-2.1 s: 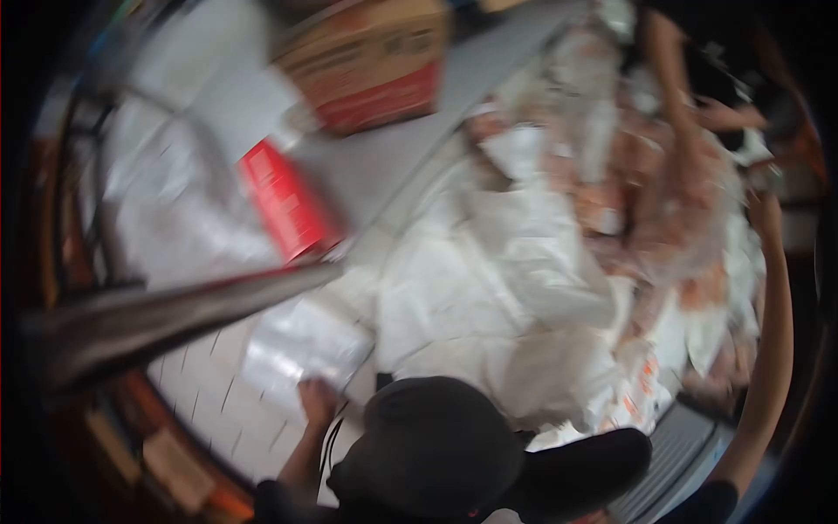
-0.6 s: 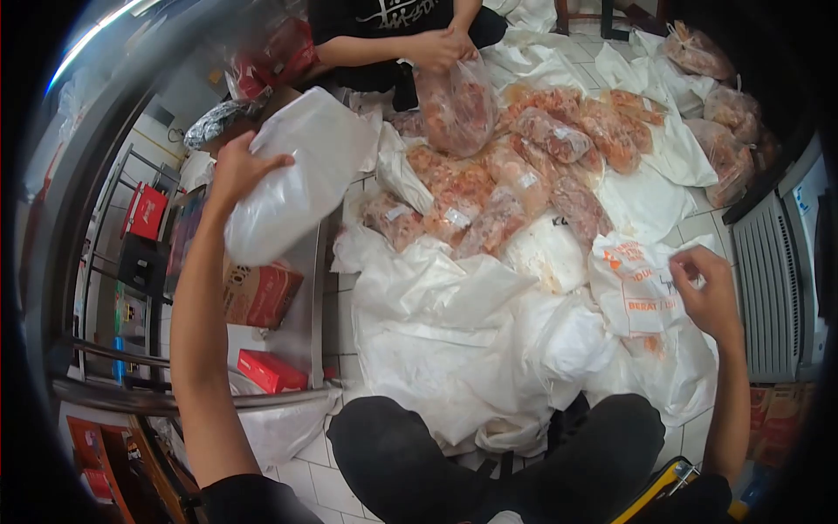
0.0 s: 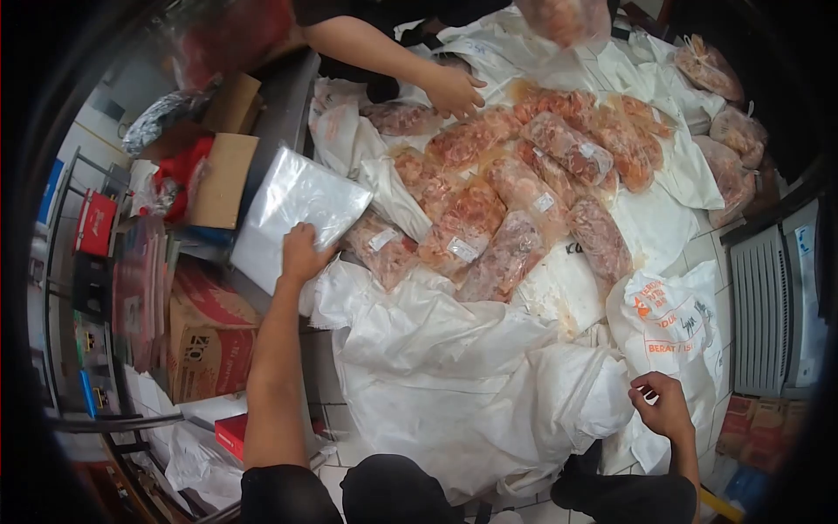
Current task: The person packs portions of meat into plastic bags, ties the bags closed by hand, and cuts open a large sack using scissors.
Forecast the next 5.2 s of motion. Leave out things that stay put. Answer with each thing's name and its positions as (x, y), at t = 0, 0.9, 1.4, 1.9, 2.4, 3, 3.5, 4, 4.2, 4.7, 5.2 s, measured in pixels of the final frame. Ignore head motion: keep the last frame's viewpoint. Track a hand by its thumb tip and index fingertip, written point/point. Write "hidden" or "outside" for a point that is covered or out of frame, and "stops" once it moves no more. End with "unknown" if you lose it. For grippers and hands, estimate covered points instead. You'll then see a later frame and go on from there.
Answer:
stack of clear plastic bags: (301, 220) (284, 216) stops
clear plastic bag: hidden hidden hidden (221, 71) (678, 445) (681, 404) (692, 379) (673, 364) (657, 386) (672, 343) (660, 361)
left hand: (327, 245)/(315, 232) (291, 212)/(279, 193) (259, 181)/(260, 187) (197, 65)/(228, 72) (629, 330)/(636, 329) (605, 355)/(603, 341) (633, 355)/(633, 355) (652, 386)/(643, 383) (616, 356)/(609, 346) (557, 295)/(550, 278) (588, 311)/(566, 307)
right hand: (634, 396)/(636, 387) (739, 226)/(748, 197) (704, 494)/(711, 478) outside/(742, 484) unknown

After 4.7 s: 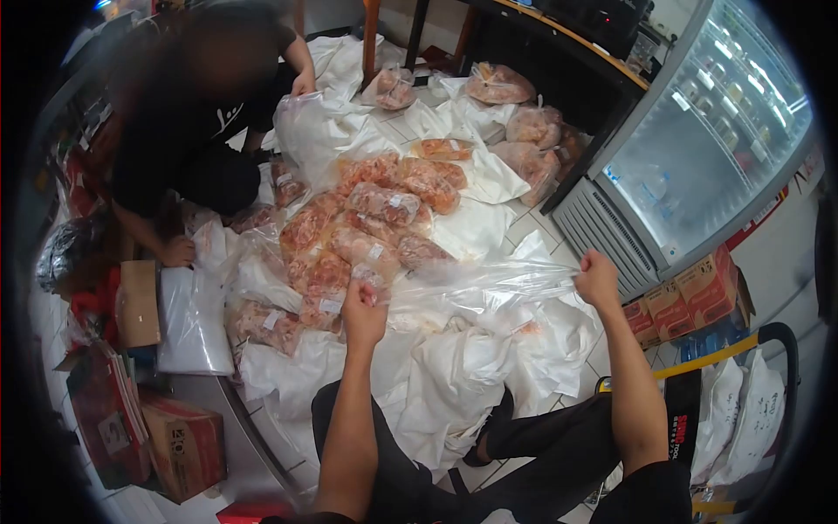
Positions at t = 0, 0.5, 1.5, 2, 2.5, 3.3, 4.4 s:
clear plastic bag: (478, 291) (461, 300) (398, 282) (397, 277) (400, 263) (362, 319) (351, 317)
left hand: (391, 297)/(382, 289) (406, 295)/(392, 298) (358, 296)/(351, 287) (336, 308)/(333, 294) (297, 310)/(293, 305) (375, 343)/(291, 274) (291, 354)/(275, 347)
right hand: (571, 279)/(575, 272) (538, 279)/(553, 272) (486, 269)/(506, 273) (500, 284)/(499, 276) (543, 247)/(559, 247) (389, 237)/(376, 197) (423, 262)/(392, 242)

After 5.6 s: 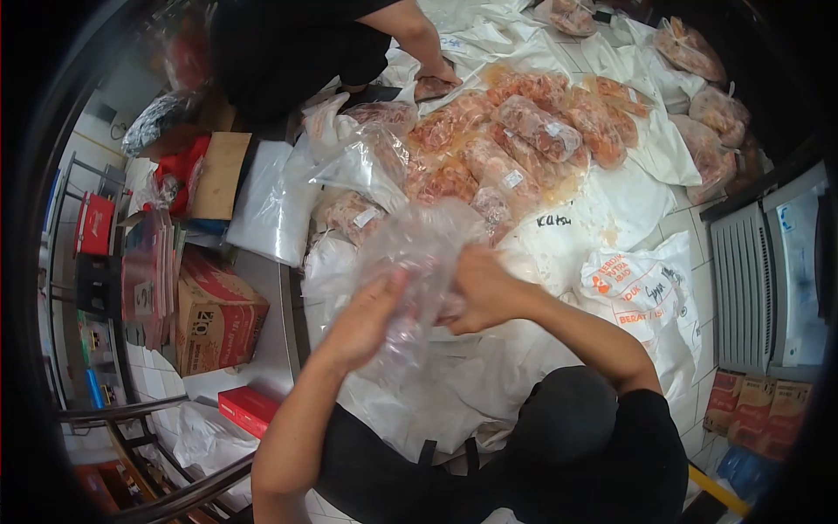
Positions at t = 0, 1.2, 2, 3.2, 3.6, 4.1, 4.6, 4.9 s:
clear plastic bag: (412, 275) (364, 367) (394, 363) (425, 320) (433, 342) (445, 347) (414, 312) (400, 311)
wrapped pack of meat: (426, 288) (374, 365) hidden (445, 332) (443, 361) (450, 341) (455, 321) (440, 316)
wrapped pack of meat: (490, 215) (498, 305) (394, 354) (442, 276) (429, 328) (423, 298) (417, 265) (393, 265)
wrapped pack of meat: (501, 170) (501, 170) (501, 170) (494, 176) (538, 250) (461, 327) (407, 323) (394, 320)
wrapped pack of meat: (540, 128) (540, 128) (540, 128) (540, 128) (540, 128) (540, 128) (524, 119) (525, 125)
left hand: (390, 264)/(419, 261) (324, 355)/(328, 359) (350, 345)/(361, 349) (361, 378)/(337, 356) (398, 358)/(371, 328) (437, 359)/(395, 312) (386, 335)/(349, 309) (378, 328)/(340, 305)
right hand: (456, 327)/(430, 272) (536, 325)/(518, 277) (391, 364)/(378, 333) (491, 198)/(517, 161) (539, 251)/(547, 234) (457, 378)/(440, 352) (528, 138)/(541, 97) (537, 152)/(542, 113)

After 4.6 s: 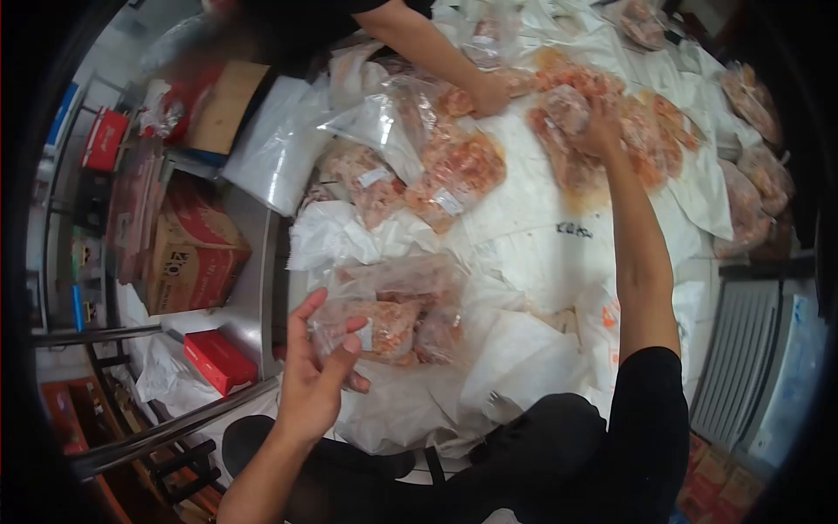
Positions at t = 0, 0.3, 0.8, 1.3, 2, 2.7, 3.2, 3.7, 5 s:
clear plastic bag: (393, 314) (376, 310) (374, 338) (375, 342) (362, 347) (357, 372) (355, 374) (375, 343) (329, 445)
wrapped pack of meat: (439, 337) (422, 328) (419, 361) (422, 356) (405, 355) hidden hidden hidden hidden
wrapped pack of meat: (399, 282) (385, 279) (390, 307) (400, 314) (369, 314) hidden hidden hidden hidden
wrapped pack of meat: (380, 329) (370, 324) (365, 348) (373, 336) (366, 341) (357, 355) hidden hidden hidden
wrapped pack of meat: (571, 114) (569, 120) (567, 272) (367, 377) (370, 380) (378, 395) (370, 399) hidden hidden
wrapped pack of meat: (568, 160) (568, 160) (568, 160) (568, 160) (558, 217) (448, 362) (417, 342) (374, 379) hidden
left hand: (352, 338)/(320, 292) (344, 328)/(311, 284) (315, 329)/(297, 288) (319, 363)/(295, 312) (316, 374)/(309, 330) (273, 366)/(277, 318) (293, 378)/(285, 326) (281, 360)/(291, 317) (325, 360)/(331, 346)
right hand: (572, 136)/(597, 96) (577, 154)/(594, 113) (568, 311)/(579, 269) (433, 264)/(441, 256) (546, 224)/(571, 223) (498, 398)/(473, 326) (418, 356)/(388, 298) (429, 322)/(426, 304) (336, 433)/(322, 419)

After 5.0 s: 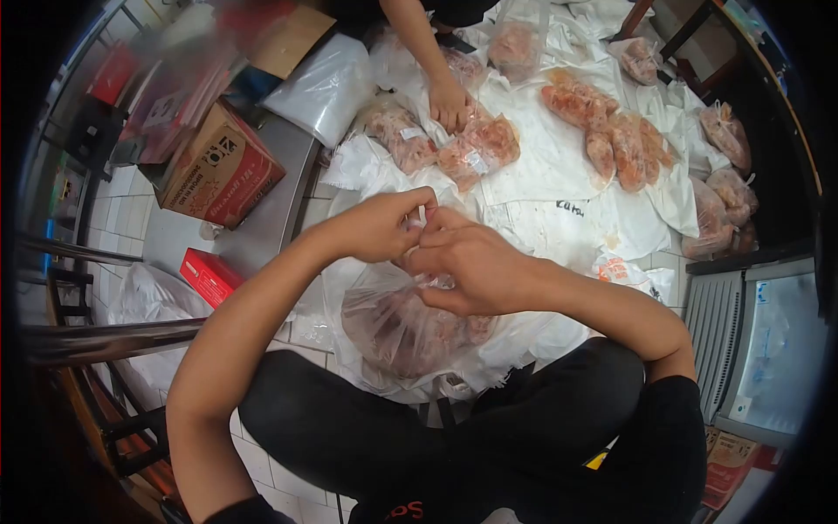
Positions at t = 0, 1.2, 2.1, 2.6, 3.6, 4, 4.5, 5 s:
clear plastic bag: (406, 321) (426, 304) (423, 306) (441, 322) (437, 293) (422, 294) (429, 292) (431, 294)
wrapped pack of meat: hidden (448, 287) (468, 277) (484, 269) (454, 262) (434, 246) (445, 245) (455, 252)
left hand: (415, 227)/(428, 211) (421, 253)/(416, 233) (416, 263)/(416, 268) (426, 319)/(415, 303) (396, 295)/(395, 305) (389, 285)/(398, 288) (397, 295)/(383, 276) (399, 285)/(393, 277)
right hand: (431, 290)/(421, 272) (422, 219)/(430, 223) (431, 263)/(446, 257) (444, 325)/(476, 325) (458, 352)/(457, 348) (405, 282)/(408, 283) (393, 270)/(400, 272) (396, 256)/(405, 255)

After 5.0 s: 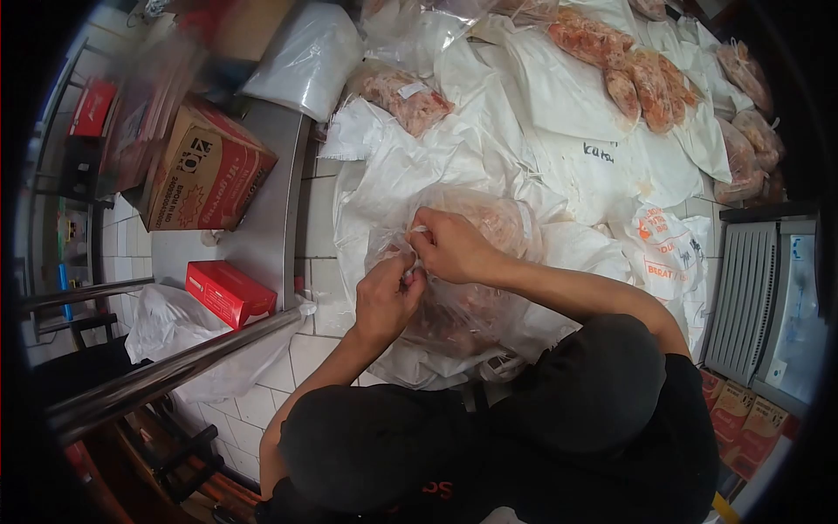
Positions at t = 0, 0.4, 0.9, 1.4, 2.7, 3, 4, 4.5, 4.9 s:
clear plastic bag: (458, 275) (449, 278) (452, 276) (455, 274) (499, 256) (665, 168) (684, 21) stops
wrapped pack of meat: (482, 227) (477, 224) (471, 222) (464, 225) (497, 209) outside hidden hidden hidden
clear plastic bag: hidden hidden hidden hidden hidden hidden hidden (420, 21) outside
left hand: (420, 270)/(412, 261) (421, 282)/(418, 277) (413, 283)/(419, 282) (376, 279)/(351, 279) (417, 318)/(434, 295) (586, 334)/(622, 226) (347, 60)/(341, 48) (425, 21)/(420, 15) outside
right hand: (412, 236)/(423, 232) (431, 285)/(409, 232) (442, 284)/(433, 278) (438, 292)/(436, 278) (570, 296)/(612, 290) unknown

